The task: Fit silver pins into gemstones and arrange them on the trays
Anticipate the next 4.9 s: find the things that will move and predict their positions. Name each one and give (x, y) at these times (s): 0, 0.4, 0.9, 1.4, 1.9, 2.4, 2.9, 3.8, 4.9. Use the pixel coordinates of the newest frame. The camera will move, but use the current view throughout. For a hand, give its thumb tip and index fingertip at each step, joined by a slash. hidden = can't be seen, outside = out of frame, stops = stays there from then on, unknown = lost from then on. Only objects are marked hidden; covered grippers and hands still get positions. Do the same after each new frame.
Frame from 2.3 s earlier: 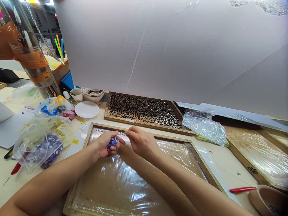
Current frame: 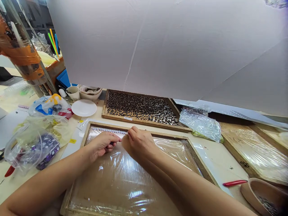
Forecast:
small purple gemstone: hidden hidden hidden hidden (119, 137) (123, 146) (124, 149) hidden hidden
left hand: (122, 141)/(120, 141) (121, 140)/(120, 141) (120, 138)/(121, 139) (113, 126)/(118, 141) (122, 136)/(121, 141) (126, 147)/(121, 148) (128, 147)/(123, 150) (125, 145)/(123, 147) (124, 145)/(124, 148)
right hand: (131, 134)/(130, 136) (129, 136)/(129, 136) (130, 139)/(129, 140) (118, 140)/(112, 139) (121, 140)/(122, 141) (125, 145)/(124, 147) (127, 147)/(125, 149) (132, 134)/(129, 136) (135, 136)/(128, 135)

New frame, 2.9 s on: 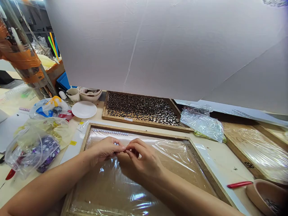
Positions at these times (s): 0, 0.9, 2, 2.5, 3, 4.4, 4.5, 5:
left hand: (128, 149)/(124, 152) (126, 146)/(124, 149) (124, 147)/(124, 150) (124, 147)/(124, 149) (124, 147)/(123, 150) (124, 152)/(122, 155) stops
right hand: (128, 149)/(125, 151) (132, 135)/(130, 137) (136, 137)/(129, 136) (133, 137)/(126, 136) (130, 135)/(123, 136) (118, 136)/(115, 136) (115, 136)/(112, 135) (110, 137)/(107, 135)

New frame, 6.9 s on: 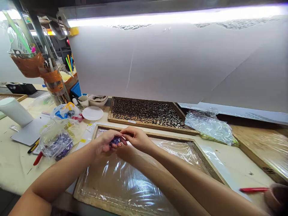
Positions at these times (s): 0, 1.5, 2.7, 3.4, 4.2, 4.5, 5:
handful of purple gemstones: (116, 141) (126, 147) hidden hidden (126, 152) (127, 152) hidden
small purple gemstone: hidden hidden (142, 165) (142, 165) (139, 162) (138, 156) (137, 144)
left hand: (124, 137)/(125, 143) (135, 143)/(132, 146) (136, 149)/(138, 153) (135, 150)/(137, 153) (135, 149)/(137, 153) (136, 150)/(136, 153) (142, 145)/(134, 150)
right hand: (123, 136)/(120, 137) (135, 143)/(135, 143) (138, 135)/(138, 138) (145, 140)/(140, 142) (144, 166)/(140, 168) (145, 167)/(143, 170) (139, 148)/(136, 148)

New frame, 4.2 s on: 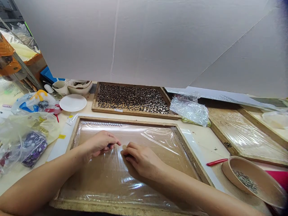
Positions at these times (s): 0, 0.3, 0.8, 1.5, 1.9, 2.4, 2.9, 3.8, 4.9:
small purple gemstone: (122, 154) (121, 150) (119, 140) (124, 133) hidden hidden hidden hidden hidden
left hand: (119, 143)/(121, 145) (119, 144)/(120, 146) (125, 139)/(117, 144) (122, 139)/(121, 142) (121, 142)/(121, 145) (121, 142)/(121, 146) (120, 135)/(121, 142) (121, 136)/(116, 139) (120, 138)/(120, 141)
right hand: (128, 156)/(124, 159) (129, 157)/(127, 161) (123, 142)/(119, 141) (126, 134)/(125, 136) (127, 126)/(127, 129) (127, 126)/(126, 129) (128, 127)/(123, 128) (121, 136)/(119, 138) (129, 125)/(128, 128)

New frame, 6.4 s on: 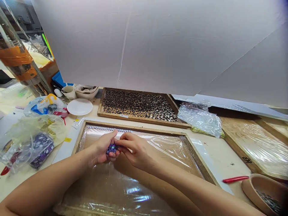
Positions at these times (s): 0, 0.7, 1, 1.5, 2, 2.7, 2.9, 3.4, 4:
handful of purple gemstones: (112, 149) (112, 147) (114, 149) (116, 152) (115, 152) (115, 151) (114, 149) (114, 143) (130, 142)
left hand: (117, 128)/(120, 146) (124, 141)/(124, 145) (127, 147)/(124, 149) (126, 148)/(128, 151) (126, 149)/(129, 151) (126, 148)/(129, 151) (125, 145)/(128, 147) (127, 139)/(128, 140) (132, 124)/(140, 140)
right hand: (119, 147)/(112, 145) (126, 143)/(121, 144) (127, 143)/(125, 146) (137, 141)/(135, 144) (136, 131)/(135, 134) (138, 136)/(135, 137) (143, 133)/(137, 131) (142, 132)/(137, 131) (138, 140)/(131, 137)

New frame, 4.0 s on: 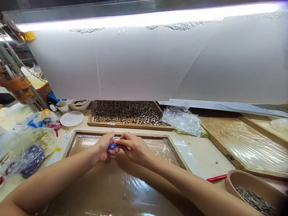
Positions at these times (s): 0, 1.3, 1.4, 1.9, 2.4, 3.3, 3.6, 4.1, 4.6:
left hand: (115, 130)/(120, 144) (122, 141)/(122, 144) (121, 143)/(122, 145) (121, 145)/(122, 147) (120, 145)/(122, 147) (116, 133)/(119, 149) (117, 133)/(120, 150) (120, 138)/(120, 145) (122, 141)/(118, 145)
right hand: (119, 144)/(113, 143) (126, 137)/(124, 139) (128, 135)/(126, 137) (125, 139)/(127, 142) (124, 141)/(126, 143) (119, 150)/(115, 150) (119, 149)/(114, 148) (122, 146)/(120, 148) (124, 142)/(120, 143)

